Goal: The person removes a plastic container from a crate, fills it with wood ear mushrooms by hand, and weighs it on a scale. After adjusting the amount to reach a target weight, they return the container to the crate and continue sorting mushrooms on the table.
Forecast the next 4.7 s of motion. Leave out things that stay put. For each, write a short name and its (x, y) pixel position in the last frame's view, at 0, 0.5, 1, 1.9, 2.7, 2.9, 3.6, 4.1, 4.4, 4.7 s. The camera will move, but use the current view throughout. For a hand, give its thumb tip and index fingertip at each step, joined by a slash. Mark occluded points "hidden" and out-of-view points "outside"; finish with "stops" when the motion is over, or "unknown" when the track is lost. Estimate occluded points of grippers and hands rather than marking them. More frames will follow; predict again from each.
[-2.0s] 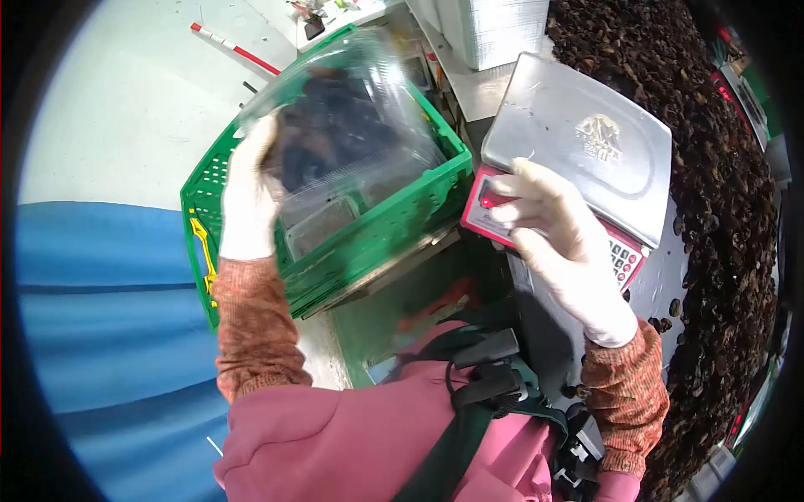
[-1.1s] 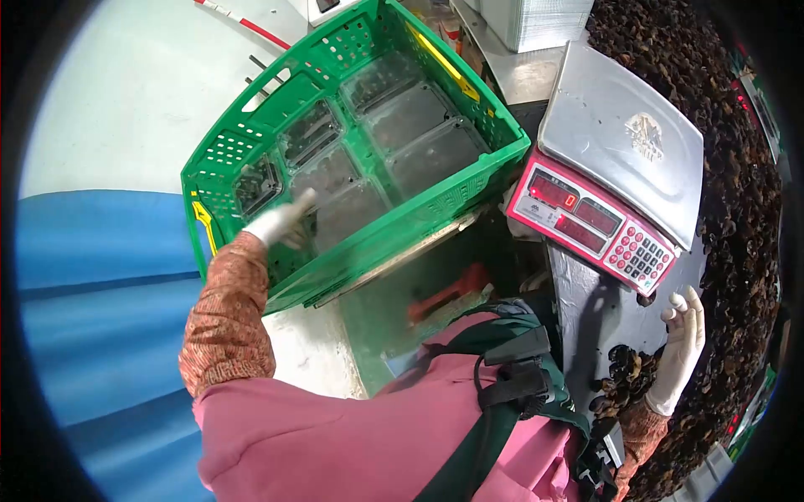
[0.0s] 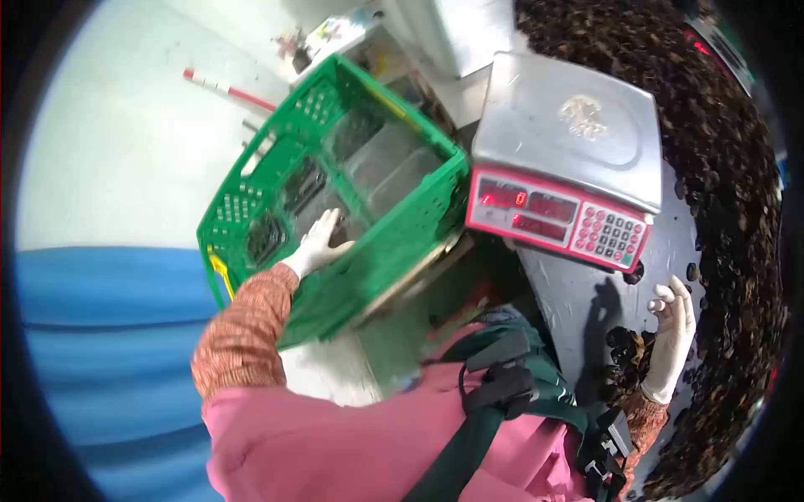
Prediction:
clear plastic clamshell container: hidden hidden hidden hidden (589, 101) (608, 145) stops
left hand: (349, 247)/(334, 208) outside outside outside (570, 130)/(572, 125) (580, 198)/(619, 180) (624, 296)/(630, 291) (630, 340)/(654, 322) (625, 343)/(639, 340) (590, 346)/(637, 303)
right hand: (680, 296)/(670, 279) (723, 357)/(720, 336) (700, 334)/(699, 321) (652, 278)/(659, 267) (684, 361)/(696, 350) (668, 410)/(681, 402) (643, 408)/(657, 400) (585, 474)/(604, 464) (631, 404)/(660, 402) (601, 344)/(625, 328)

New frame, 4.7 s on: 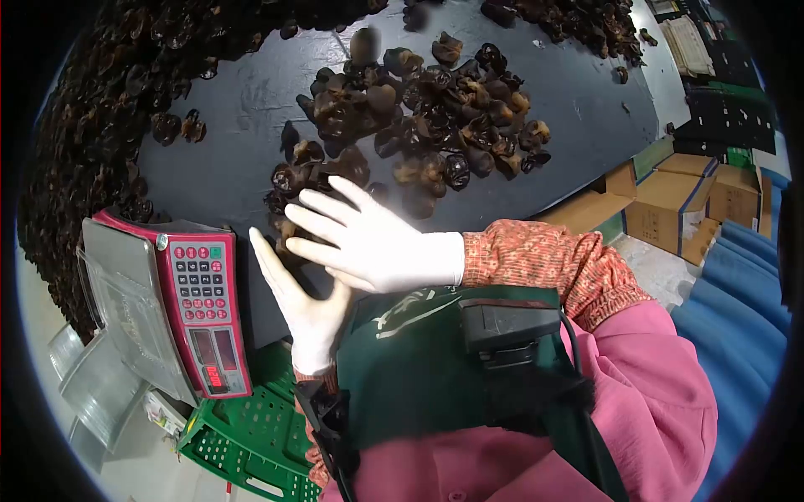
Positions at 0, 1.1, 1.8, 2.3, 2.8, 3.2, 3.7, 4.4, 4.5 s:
handful of wood ear mushrooms: (327, 169) (307, 215) (305, 211) (333, 208) (342, 209) (315, 192) (275, 158) (141, 336) (141, 339)
left hand: (342, 264)/(257, 232) (370, 257)/(259, 235) (362, 259)/(257, 234) (362, 255)/(261, 233) (362, 263)/(262, 232) (343, 233)/(257, 164) (284, 187)/(250, 136) (153, 361)/(106, 342) (152, 365)/(103, 350)
right hand: (328, 270)/(297, 242) (338, 209)/(307, 179) (317, 207)/(313, 181) (386, 159)/(381, 144) (430, 244)/(392, 156) (362, 209)/(300, 129) (296, 170)/(256, 137) (144, 336)/(119, 327) (142, 335)/(117, 329)

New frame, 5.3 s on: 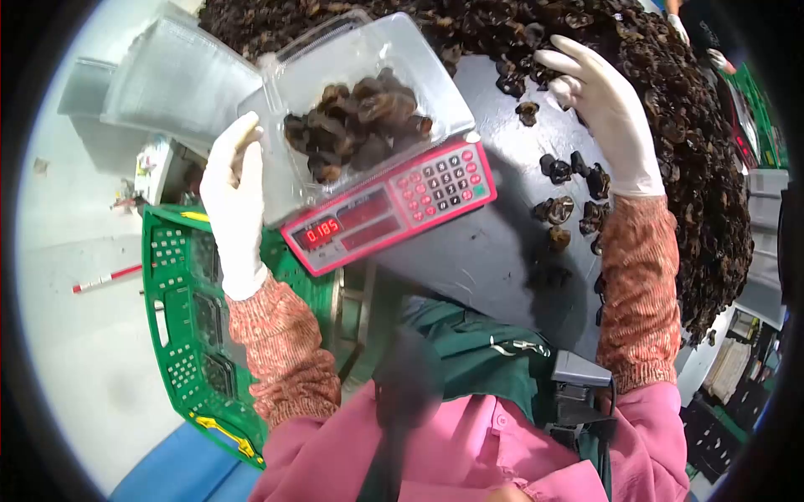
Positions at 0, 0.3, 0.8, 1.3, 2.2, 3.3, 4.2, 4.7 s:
clear plastic clamshell container: (352, 110) (352, 110) (352, 110) (352, 110) (367, 109) (258, 181) (252, 390) (244, 392)
handful of wood ear mushrooms: (356, 123) (356, 123) (356, 123) (356, 123) (367, 124) (248, 192) (253, 391) (244, 393)
left hand: (254, 149)/(249, 118) (260, 159)/(249, 136) (267, 191)/(252, 174) (271, 203)/(254, 180) (280, 225)/(303, 214) (183, 314)/(189, 259) (287, 413)/(280, 414) (223, 374)/(223, 377)
right hand: (593, 59)/(557, 40) (644, 168)/(636, 153) (543, 180)/(548, 159) (381, 123)/(371, 101) (412, 4)/(394, 8) (312, 196)/(317, 183) (402, 212)/(383, 201) (459, 209)/(440, 200)

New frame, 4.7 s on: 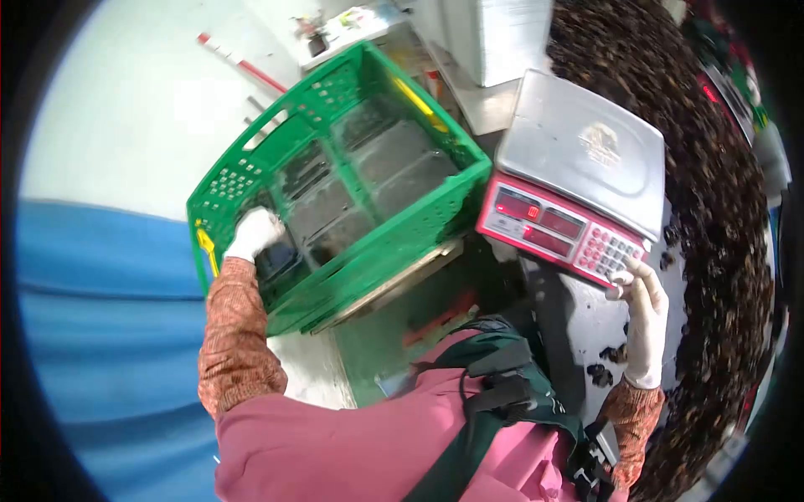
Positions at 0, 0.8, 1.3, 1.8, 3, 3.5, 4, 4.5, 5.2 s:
clear plastic clamshell container: hidden hidden (618, 79) (612, 159) stops
handful of wood ear mushrooms: hidden (614, 426) (615, 416) (633, 355) (614, 358) (623, 347) (653, 320) (631, 161) (612, 176)
left hand: (278, 224)/(273, 227) outside (603, 129)/(600, 123) (578, 349)/(637, 328) (581, 377)/(641, 344) (602, 363)/(656, 327) (658, 350)/(678, 321) (632, 208)/(649, 172) (608, 206)/(618, 136)
right hand: (635, 276)/(624, 262) (610, 494)/(615, 490) (619, 436)/(635, 438) (610, 368)/(634, 354) (615, 396)/(639, 383) (616, 372)/(663, 355) (651, 351)/(674, 327) (661, 210)/(668, 182) (636, 173)/(655, 141)

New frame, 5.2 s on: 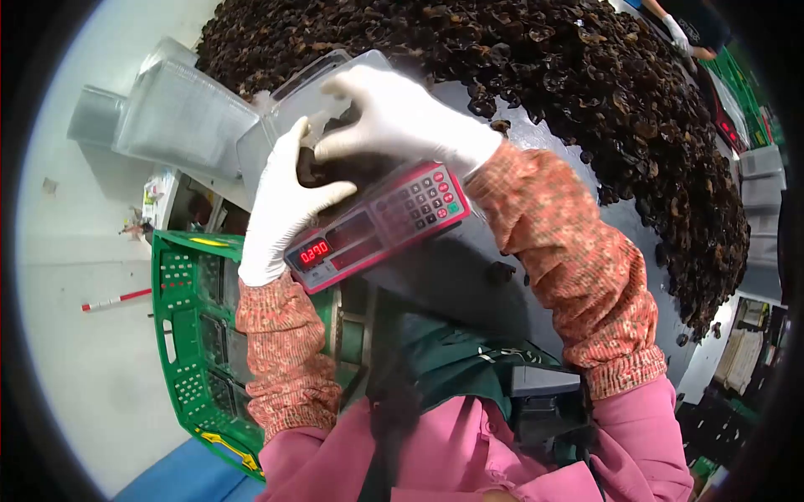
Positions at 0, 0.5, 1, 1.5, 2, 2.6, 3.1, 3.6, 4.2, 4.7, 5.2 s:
clear plastic clamshell container: (320, 125) (320, 125) (320, 125) (330, 140) (362, 143) (349, 155) (330, 147) (216, 294) (248, 431) (266, 416) (246, 402)
handful of wood ear mushrooms: (342, 153) (346, 156) (346, 156) (335, 156) (367, 157) (348, 157) (327, 150) (220, 304) (250, 432) (268, 416) (246, 402)
left hand: (347, 191)/(305, 124) (255, 189)/(247, 168) (276, 238)/(267, 215) (264, 246)/(259, 224) (293, 245)/(321, 244) (309, 227)/(330, 233) (290, 254)/(299, 261) (177, 338)/(183, 324) (230, 448)/(237, 442) (281, 437)/(272, 446) (282, 408)/(258, 402)
right hand: (325, 147)/(328, 88) (508, 216)/(502, 203) (472, 172)/(462, 161) (300, 84)/(286, 79) (368, 32)/(354, 51) (413, 137)/(416, 139) (396, 148)/(397, 146) (263, 276)/(253, 264) (401, 218)/(384, 222) (452, 198)/(427, 202) (512, 189)/(487, 190)

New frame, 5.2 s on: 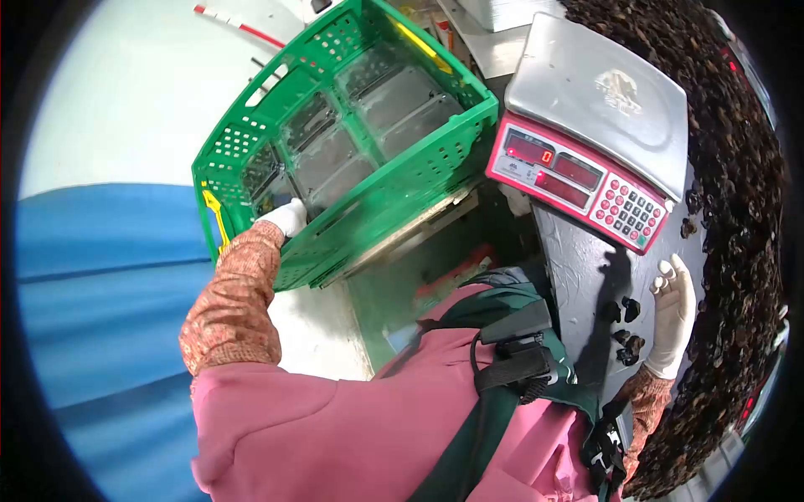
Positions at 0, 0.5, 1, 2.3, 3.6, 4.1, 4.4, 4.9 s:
small handful of wood ear mushrooms: (624, 330) (624, 330) (624, 330) (617, 320) hidden (676, 197) stops
left hand: (310, 234)/(291, 210) outside outside (610, 315)/(647, 294) (654, 106)/(648, 85) (642, 147)/(647, 109) (674, 269)/(693, 257) (647, 301)/(663, 292)
right hand: (689, 274)/(673, 256) (721, 383)/(721, 360) (667, 377)/(670, 368) (620, 341)/(645, 338) (662, 124)/(669, 119) (630, 309)/(639, 304) (586, 455)/(590, 455) (622, 363)/(648, 361)

